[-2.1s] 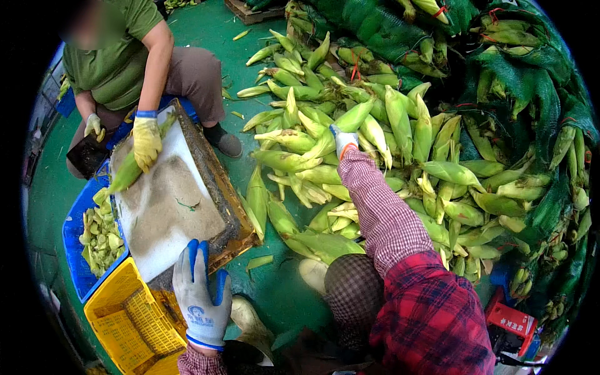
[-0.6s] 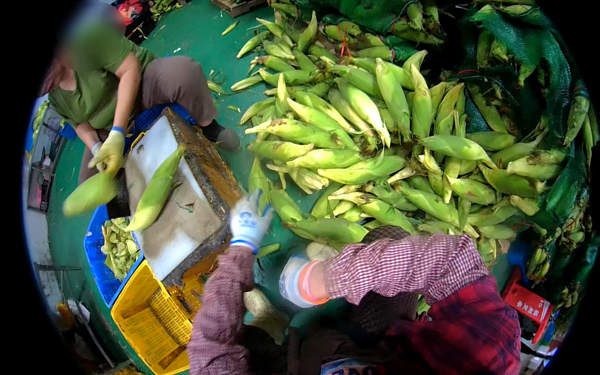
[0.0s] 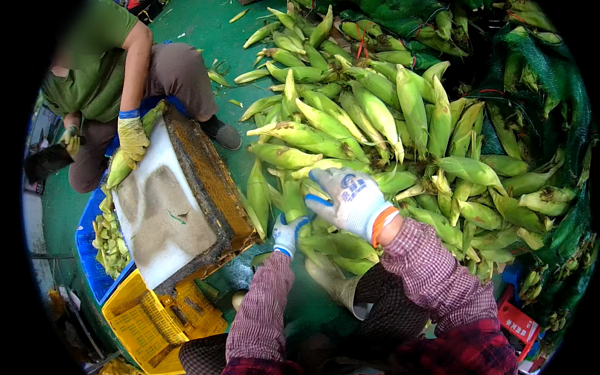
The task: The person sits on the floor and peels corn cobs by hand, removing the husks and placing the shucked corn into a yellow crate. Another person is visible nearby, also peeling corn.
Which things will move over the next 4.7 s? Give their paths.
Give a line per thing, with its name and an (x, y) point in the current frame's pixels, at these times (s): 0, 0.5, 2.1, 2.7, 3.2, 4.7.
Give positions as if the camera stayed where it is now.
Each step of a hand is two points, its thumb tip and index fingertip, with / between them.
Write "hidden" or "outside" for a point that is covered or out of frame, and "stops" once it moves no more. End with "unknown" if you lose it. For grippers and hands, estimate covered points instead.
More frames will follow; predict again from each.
green corn cob in husk: (293, 202) (230, 223) (120, 169) (120, 169) (120, 169) hidden
green corn cob in husk: (286, 157) (283, 157) (182, 221) (132, 232) (116, 219) (116, 219)
green corn cob in husk: (342, 246) (342, 246) (313, 248) (306, 275) (184, 356) hidden
left hand: (304, 219)/(296, 212) (232, 269)/(202, 229) (186, 251)/(162, 225) (183, 229)/(155, 204) (203, 247)/(168, 214) (243, 266)/(251, 232)
right hand: (311, 202)/(319, 175) (300, 171)/(306, 153) (307, 248)/(310, 227) (300, 232)/(315, 197) (242, 202)/(236, 187) (290, 271)/(295, 243)

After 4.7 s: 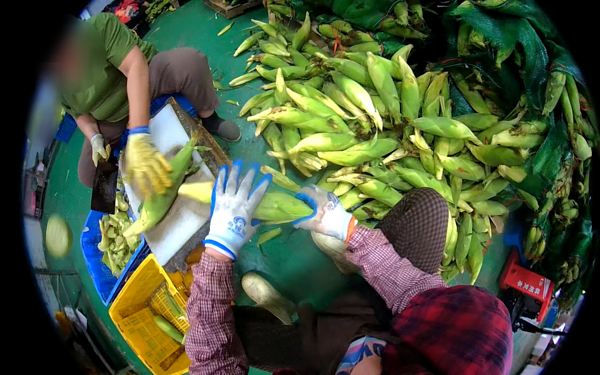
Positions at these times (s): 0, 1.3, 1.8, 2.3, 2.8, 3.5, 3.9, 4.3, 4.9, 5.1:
green corn cob in husk: (262, 205) (195, 177) (173, 163) (153, 143) (153, 143) (153, 143) hidden hidden hidden hidden
green corn cob in husk: hidden (417, 178) (409, 175) (382, 157) (285, 178) (188, 188) (162, 166) stops
green corn cob in husk: hidden hidden hidden hidden hidden (443, 232) (440, 228) (407, 211) (332, 206) (268, 190)
left hand: (254, 218)/(261, 178) (187, 210)/(166, 183) (178, 189)/(156, 172) (218, 198)/(198, 170) (266, 198)/(232, 159) (166, 212)/(153, 183) (186, 190)/(169, 168) (265, 195)/(268, 157) (264, 210)/(276, 172) (221, 207)/(221, 169)
right hand: (297, 222)/(298, 196) (419, 194)/(419, 188) (411, 186)/(416, 171) (381, 179)/(385, 160) (306, 183)/(304, 155) (437, 238)/(440, 242) (427, 248)/(432, 238) (391, 211)/(380, 207) (315, 194)/(300, 179) (352, 202)/(352, 192)

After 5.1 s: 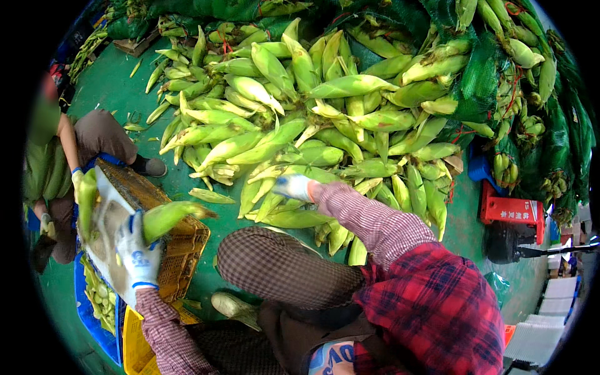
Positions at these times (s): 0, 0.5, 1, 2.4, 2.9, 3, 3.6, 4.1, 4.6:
green corn cob in husk: (165, 219) (111, 217) (82, 226) (82, 226) (82, 226) hidden hidden hidden hidden
green corn cob in husk: (295, 218) (291, 220) (201, 209) (98, 238) (75, 245) stops
green corn cob in husk: hidden hidden hidden (329, 137) (167, 214) (149, 225) (123, 253) (102, 259) (76, 213)
green corn cob in husk: hidden hidden hidden hidden hidden hidden (304, 174) (298, 182) (200, 193)
left hand: (152, 244)/(137, 212) (124, 246)/(102, 225) (184, 232)/(167, 191) (136, 226)/(112, 208) (187, 229)/(155, 198) (172, 233)/(144, 206) (147, 256)/(126, 242) (128, 256)/(106, 250) (207, 345)/(201, 350)
right hand: (274, 196)/(274, 185) (314, 229)/(313, 213) (237, 222)/(230, 186) (323, 140)/(327, 128) (213, 180)/(199, 164) (227, 172)/(220, 162) (329, 191)/(332, 168) (336, 193)/(334, 189) (251, 198)/(244, 189)

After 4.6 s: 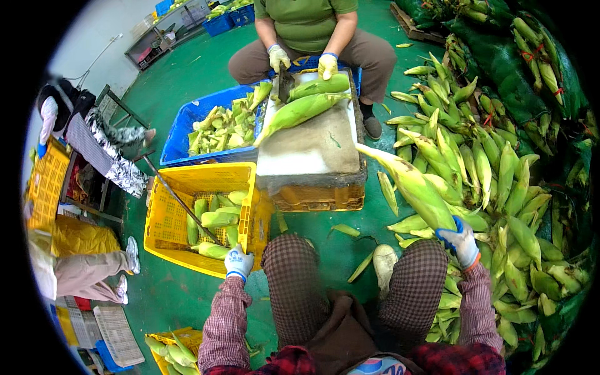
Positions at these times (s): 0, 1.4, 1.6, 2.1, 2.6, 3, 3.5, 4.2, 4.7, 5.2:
green corn cob in husk: (417, 192) (306, 152) (309, 152) (335, 152) (328, 142) (325, 145) (325, 130) (429, 117) stops
green corn cob in husk: hidden hidden hidden hidden hidden (455, 256) (465, 257) (443, 175) (334, 141) (329, 150)
green corn cob in husk: hidden hidden hidden hidden hidden hidden hidden hidden (443, 296) (447, 266)
left hand: (253, 254)/(241, 249) (340, 184)/(327, 168) (345, 179)/(335, 164) (333, 178)/(336, 152) (323, 165)/(329, 143) (333, 176)/(335, 151) (316, 155)/(316, 128) (413, 202)/(423, 152) (318, 162)/(327, 129) (311, 167)/(318, 137)
right hand: (441, 235)/(441, 225) (344, 174)/(347, 153) (344, 170)/(347, 154) (416, 171)/(421, 159) (451, 298)/(460, 293) (437, 274)/(438, 271) (458, 292)/(467, 277) (475, 186)/(479, 175) (415, 296)/(417, 291) (447, 273)/(455, 265)

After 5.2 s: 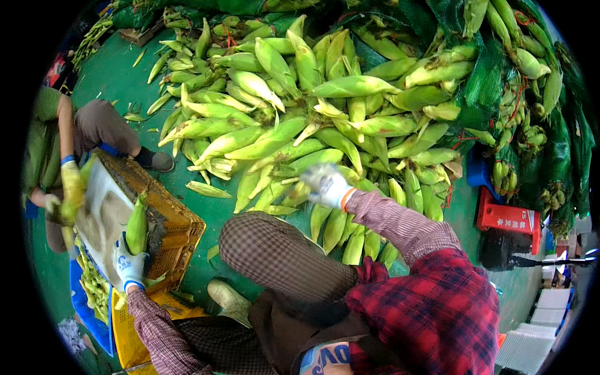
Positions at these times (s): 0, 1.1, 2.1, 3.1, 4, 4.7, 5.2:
green corn cob in husk: (137, 228) (140, 222) (105, 225) (85, 186) stops
green corn cob in husk: (302, 189) (169, 215) (364, 190) (324, 201) (152, 213) (106, 212) (76, 195)
green corn cob in husk: (314, 161) (314, 161) (314, 161) (314, 161) (314, 161) (250, 152) (184, 197)
left hand: (140, 255)/(120, 233) (141, 244)/(125, 226) (139, 226)/(127, 204) (143, 238)/(131, 220) (137, 213)/(152, 198) (137, 215)/(120, 193) (199, 214)/(184, 169)
right hand: (309, 194)/(308, 179) (192, 153)/(181, 143) (362, 198)/(361, 174) (311, 215)/(313, 209) (174, 242)/(148, 218) (283, 153)/(280, 135) (221, 195)/(207, 161)

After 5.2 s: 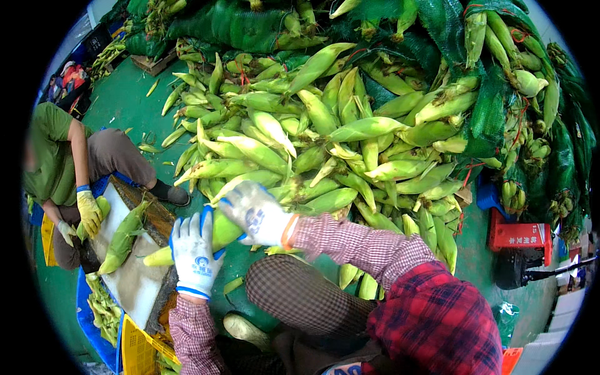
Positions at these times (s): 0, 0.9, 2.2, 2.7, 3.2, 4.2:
green corn cob in husk: (208, 237) (150, 253) (113, 288) (101, 226) stops
green corn cob in husk: hidden (305, 171) (203, 214) (141, 244) (144, 264) (133, 252)
green corn cob in husk: hidden hidden hidden (353, 269) (351, 260) (266, 222)
left hand: (221, 253)/(207, 210) (158, 283)/(133, 256) (135, 264)/(106, 252) (147, 273)/(123, 247) (147, 291)/(129, 265) (137, 272)/(117, 255)
right hand: (243, 236)/(229, 202) (319, 181)/(317, 155) (257, 196)/(234, 178) (278, 227)/(275, 214) (345, 245)/(362, 233) (276, 216)/(270, 213)

